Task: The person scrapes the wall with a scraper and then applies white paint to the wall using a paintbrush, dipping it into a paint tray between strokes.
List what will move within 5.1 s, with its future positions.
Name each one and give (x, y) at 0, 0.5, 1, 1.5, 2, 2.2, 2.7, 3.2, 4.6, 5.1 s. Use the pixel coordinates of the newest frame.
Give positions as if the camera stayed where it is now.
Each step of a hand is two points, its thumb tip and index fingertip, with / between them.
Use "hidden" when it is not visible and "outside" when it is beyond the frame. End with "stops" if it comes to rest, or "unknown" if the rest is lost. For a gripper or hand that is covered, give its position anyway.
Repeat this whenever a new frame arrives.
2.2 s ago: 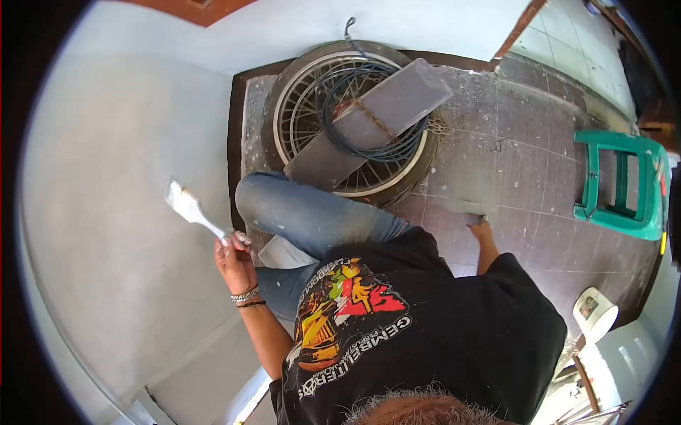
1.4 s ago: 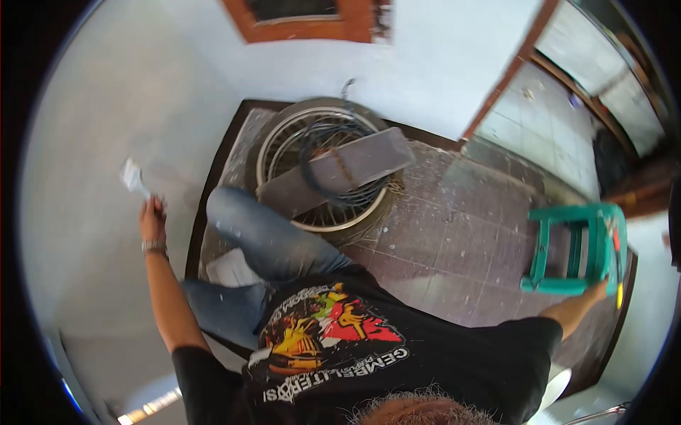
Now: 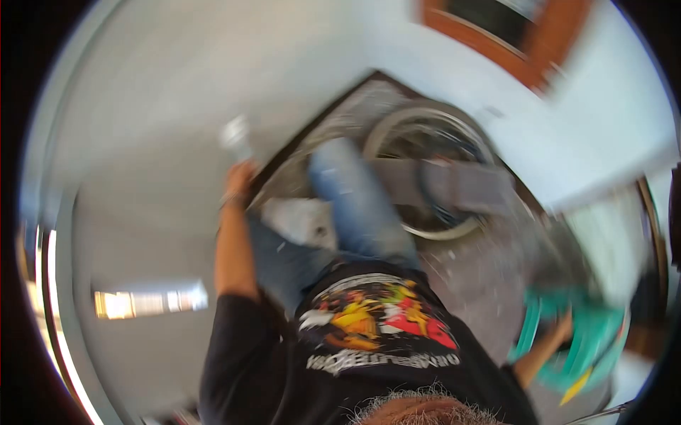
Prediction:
white paintbrush: (239, 145) (258, 145) (212, 170) (179, 231) (192, 217) (192, 220) (194, 226) (199, 222) stops
scraper with red, black and yellow handle: (611, 342) (613, 346) (517, 139) (235, 121) (248, 121) (243, 121) (252, 118) (249, 115) stops
left hand: (249, 161)/(251, 169) (266, 166)/(269, 170) (218, 200)/(222, 194) (180, 253)/(187, 257) (188, 238)/(191, 236) (188, 241)/(191, 240) (188, 246)/(191, 245) (188, 242)/(193, 243) stops
right hand: (569, 308)/(564, 306) (595, 360)/(592, 367) (497, 200)/(505, 185) (241, 130)/(243, 128) (246, 131)/(249, 131) (238, 133)/(240, 130) (244, 130)/(244, 130) (240, 126)/(243, 129) stops

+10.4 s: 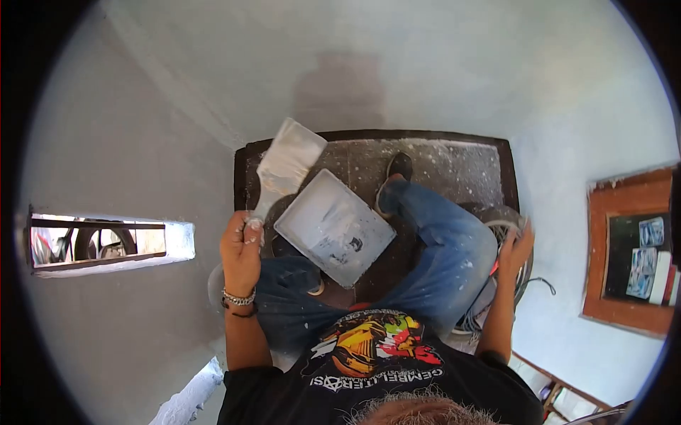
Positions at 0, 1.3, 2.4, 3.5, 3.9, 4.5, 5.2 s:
white paintbrush: (279, 182) (268, 194) (378, 77) (371, 91) (391, 82) (339, 96) (400, 64)
left hand: (254, 222)/(258, 221) (244, 235)/(246, 234) (311, 251)/(303, 223) (315, 269)/(308, 246) stops
right hand: (512, 228)/(526, 216) (396, 74)/(370, 55) (379, 91)/(379, 95) (373, 100)/(369, 109) (371, 105)/(394, 91) (331, 120)/(333, 109) (424, 77)/(425, 74)

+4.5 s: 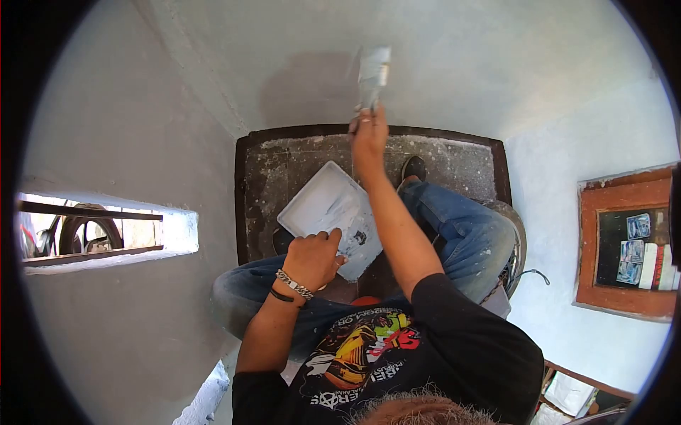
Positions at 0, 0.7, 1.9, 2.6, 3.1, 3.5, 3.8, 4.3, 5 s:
white paintbrush: (371, 85) (428, 62) (363, 140) (358, 198) (362, 210) (335, 211) (354, 212) (353, 216) (401, 120)
left hand: (341, 260)/(334, 237) (344, 263)/(339, 236) (345, 264)/(336, 245) (353, 288)/(345, 278) (368, 294)/(362, 288) (369, 288)/(366, 281) (371, 288)/(369, 282) (367, 290)/(364, 283) (366, 283)/(364, 275)
right hand: (363, 108)/(363, 98) (451, 77)/(449, 74) (369, 150)/(367, 151) (369, 206)/(371, 204) (374, 219)/(375, 210) (351, 222)/(349, 213) (363, 222)/(364, 218) (362, 228)/(368, 215) (399, 131)/(400, 135)

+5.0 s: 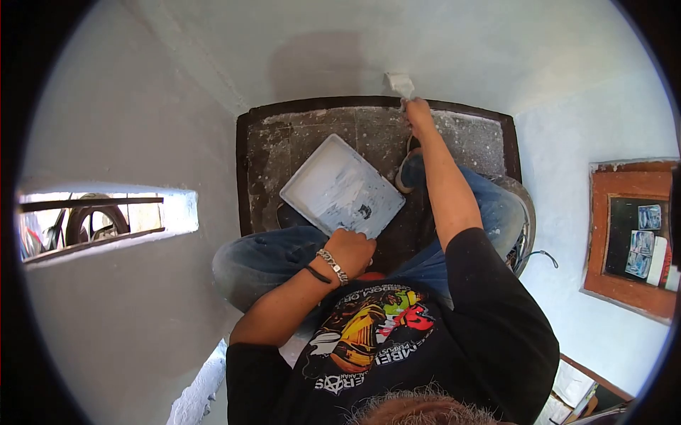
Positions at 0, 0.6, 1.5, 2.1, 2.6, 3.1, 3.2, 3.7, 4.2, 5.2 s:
white paintbrush: (403, 90) (410, 108) (387, 68) (382, 67) (385, 70) (378, 57) (381, 35) (380, 45) (377, 96) (395, 105)
left hand: (367, 258)/(364, 250) (370, 254)/(371, 243) (369, 252)/(366, 242) (367, 256)/(364, 243) (364, 256)/(361, 245) (378, 253)/(377, 242) (385, 246)/(382, 235) (387, 253)/(384, 236) (388, 196)/(386, 189) (390, 222)/(389, 220)
right hand: (402, 101)/(403, 106) (408, 117)/(408, 121) (386, 86)/(388, 86) (384, 89)/(380, 90) (384, 91)/(381, 95) (385, 54)/(383, 53) (392, 23)/(394, 23) (382, 70)/(381, 72) (382, 102)/(378, 104) (397, 111)/(395, 115)

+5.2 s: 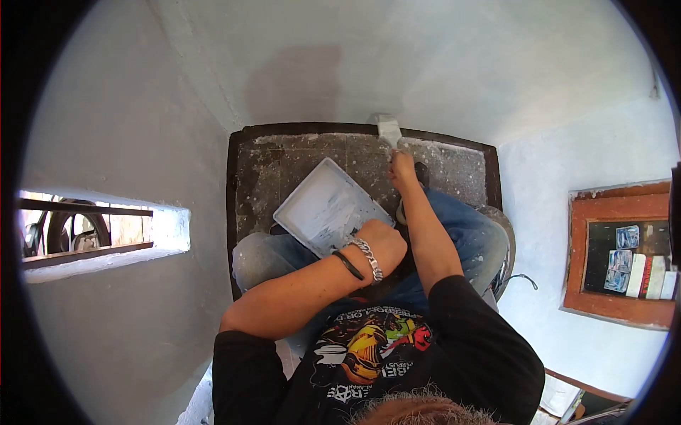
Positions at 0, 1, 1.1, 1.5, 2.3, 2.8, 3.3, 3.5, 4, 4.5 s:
white paintbrush: (392, 137) (328, 218) (339, 213) (337, 207) (358, 200) (416, 121) (418, 116) (456, 79) (407, 143) (402, 138)
left hand: (389, 253)/(387, 251) (380, 278)/(377, 276) (378, 277)/(376, 276) (382, 282)/(378, 281) (376, 284)/(374, 279) (377, 281)/(374, 276) (378, 275)/(373, 270) (380, 277)/(375, 271) (375, 279)/(375, 273) (376, 272)/(377, 266)
right hand: (393, 143)/(391, 147) (336, 220)/(342, 218) (349, 216)/(353, 213) (351, 223)/(351, 216) (370, 216)/(369, 218) (415, 133)/(410, 136) (419, 120)/(416, 123) (461, 88)/(454, 90) (410, 149)/(406, 151) (402, 144)/(399, 148)

